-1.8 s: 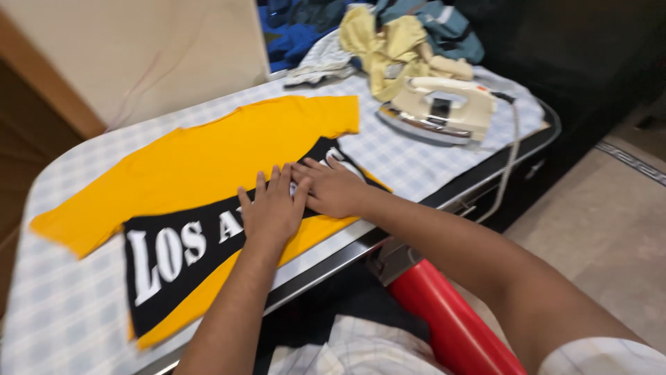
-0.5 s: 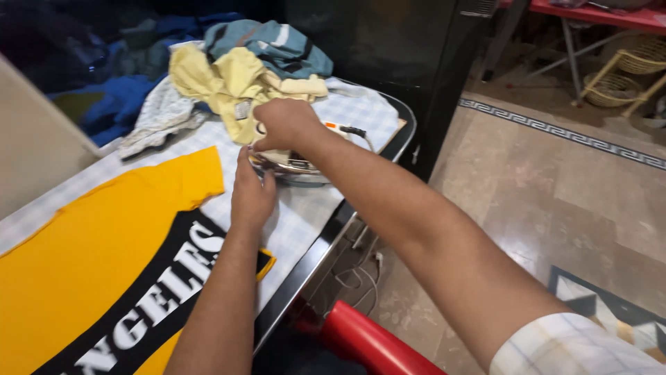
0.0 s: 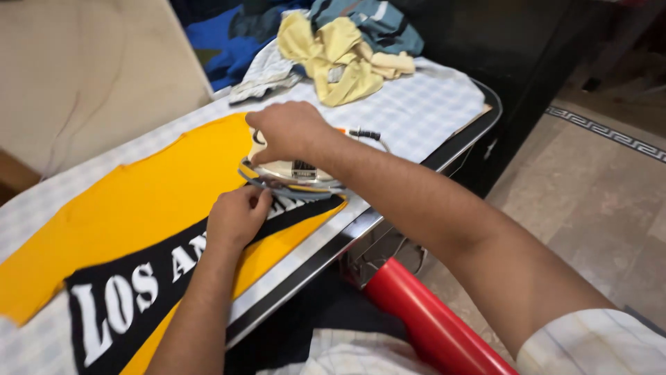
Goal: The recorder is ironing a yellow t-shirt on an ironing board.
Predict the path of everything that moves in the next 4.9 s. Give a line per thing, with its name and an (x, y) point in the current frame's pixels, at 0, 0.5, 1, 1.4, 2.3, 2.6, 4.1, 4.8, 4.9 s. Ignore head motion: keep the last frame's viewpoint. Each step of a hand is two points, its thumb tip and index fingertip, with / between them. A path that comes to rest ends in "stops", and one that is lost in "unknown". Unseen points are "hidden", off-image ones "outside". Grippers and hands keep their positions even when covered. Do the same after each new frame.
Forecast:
cream and chrome clothes iron: (300, 167) (271, 172) (292, 211) (286, 190) (264, 203) (281, 251) (158, 319) (79, 306) (93, 315)
left hand: (271, 193)/(265, 201) (284, 249)/(293, 234) (290, 256)/(289, 248) (293, 258)/(294, 241) (291, 262)/(287, 256) (244, 294)/(240, 288) outside/(164, 366) outside outside
right hand: (259, 165)/(258, 128) (236, 166)/(239, 136) (256, 211)/(257, 172) (250, 181)/(263, 152) (225, 198)/(238, 170) (236, 251)/(241, 212) (116, 322)/(128, 276) (20, 305)/(42, 261) (53, 317)/(71, 270)

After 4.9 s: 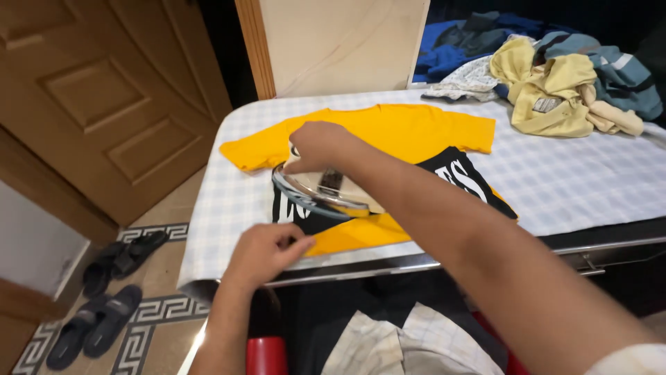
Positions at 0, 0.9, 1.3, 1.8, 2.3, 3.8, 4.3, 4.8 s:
cream and chrome clothes iron: (329, 184) (327, 219) (348, 196) (352, 198) (396, 165) (486, 212) (481, 171) (467, 183)
left hand: (312, 251)/(303, 250) (257, 212)/(241, 195) (281, 187)/(258, 171) (293, 189)/(271, 170) (378, 219)/(345, 182) (459, 229)/(423, 179) (458, 228)/(451, 195) (441, 226)/(413, 187)
right hand: (290, 174)/(306, 151) (280, 216)/(292, 190) (307, 190)/(316, 167) (311, 193)/(315, 170) (365, 153)/(376, 131) (446, 187)/(463, 166) (452, 150)/(473, 135) (429, 162)/(450, 144)

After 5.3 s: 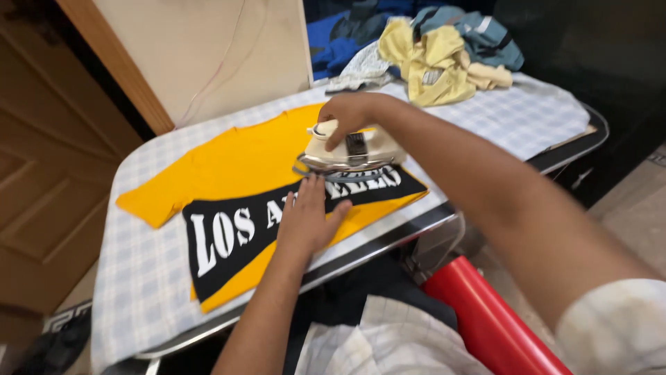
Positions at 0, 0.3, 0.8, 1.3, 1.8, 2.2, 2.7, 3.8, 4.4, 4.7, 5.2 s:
cream and chrome clothes iron: (352, 149) (342, 165) (298, 149) (249, 168) (242, 159) (228, 167) (233, 149) (247, 162) (240, 142) (276, 171) (250, 134)
left hand: (349, 209)/(319, 182) (315, 208)/(279, 175) (305, 214)/(278, 187) (245, 210)/(234, 197) (241, 209)/(237, 207) (235, 214)/(221, 194) (235, 212)/(229, 197) (217, 169)/(204, 161) (251, 182)/(229, 169) (237, 174)/(216, 158) (267, 181)/(245, 165)
right hand: (331, 151)/(330, 130) (314, 166)/(306, 137) (266, 139)/(279, 119) (212, 161)/(223, 138) (216, 154)/(221, 131) (202, 162)/(204, 138) (209, 147)/(208, 123) (223, 158)/(223, 131) (223, 136)/(226, 115) (253, 170)/(251, 142) (230, 127)/(232, 106)

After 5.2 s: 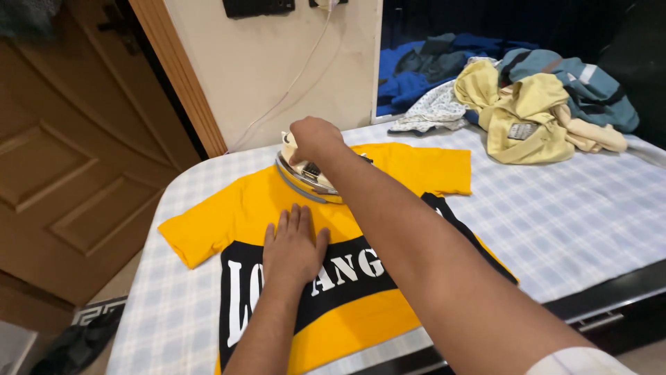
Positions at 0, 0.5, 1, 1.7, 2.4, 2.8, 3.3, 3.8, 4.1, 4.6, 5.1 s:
cream and chrome clothes iron: (311, 172) (372, 203) (368, 156) (379, 156) (378, 172) (377, 153) (394, 172) (417, 159) (453, 188) (438, 155) (478, 176)
left hand: (324, 230)/(302, 206) (353, 217)/(319, 191) (372, 221)/(347, 194) (395, 221)/(373, 191) (391, 220)/(361, 192) (393, 217)/(365, 191) (417, 222)/(379, 189) (418, 230)/(392, 196) (435, 234)/(413, 199) (455, 237)/(433, 203) (455, 224)/(443, 197)
right hand: (293, 163)/(298, 140) (350, 194)/(349, 162) (354, 145)/(364, 123) (366, 143)/(378, 122) (361, 160)/(375, 136) (363, 141)/(376, 121) (377, 161)/(386, 136) (398, 150)/(406, 123) (432, 176)/(437, 149) (421, 143)/(436, 120) (462, 160)/(480, 137)

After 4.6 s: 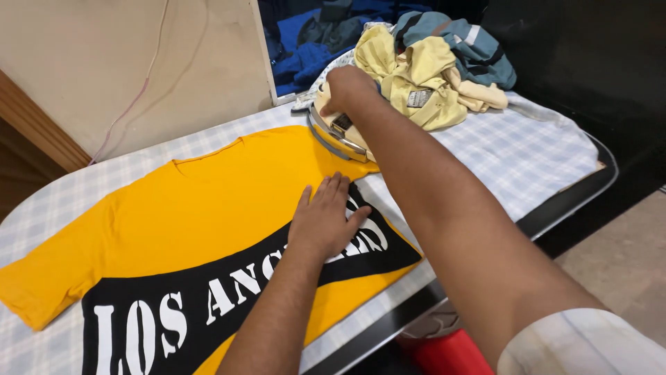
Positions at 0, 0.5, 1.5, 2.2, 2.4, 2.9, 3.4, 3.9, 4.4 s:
cream and chrome clothes iron: (344, 126) (384, 141) (337, 137) (370, 168) (340, 146) (342, 152) (354, 138) (391, 151) (339, 136)
left hand: (366, 208)/(344, 177) (367, 195)/(354, 169) (355, 197)/(348, 188) (351, 203)/(336, 188) (350, 198)/(336, 184) (349, 194)/(326, 185) (365, 199)/(338, 173) (364, 205)/(345, 181) (377, 217)/(355, 186)
right hand: (325, 117)/(336, 89) (366, 128)/(379, 102) (319, 130)/(318, 105) (347, 161)/(341, 123) (319, 139)/(321, 114) (323, 144)/(328, 112) (335, 124)/(345, 98) (371, 139)/(379, 111) (325, 136)/(308, 105)

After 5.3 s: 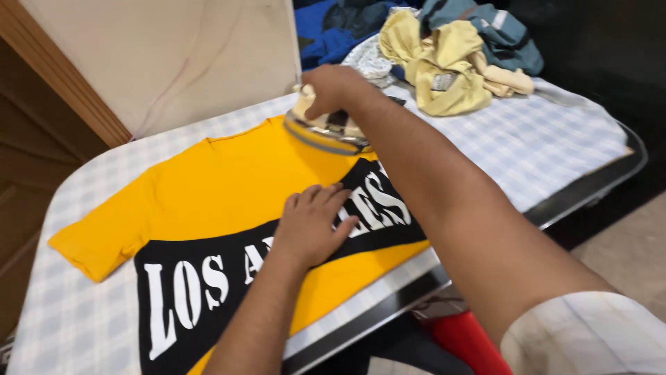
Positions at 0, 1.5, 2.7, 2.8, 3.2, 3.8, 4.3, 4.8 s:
cream and chrome clothes iron: (333, 123) (374, 226) (260, 236) (244, 226) (271, 325) (154, 280) (214, 332) (174, 234)
left hand: (353, 221)/(345, 192) (365, 298)/(379, 285) (303, 345)/(299, 325) (296, 345)/(293, 326) outside/(185, 371) (162, 352)/(162, 350) (62, 347)/(30, 292) (143, 297)/(104, 281)
right hand: (311, 119)/(306, 87) (337, 237)/(324, 195) (213, 242)/(213, 204) (192, 233)/(195, 194) (217, 361)/(211, 304) (71, 299)/(93, 250) (138, 353)/(153, 302) (114, 243)/(130, 205)

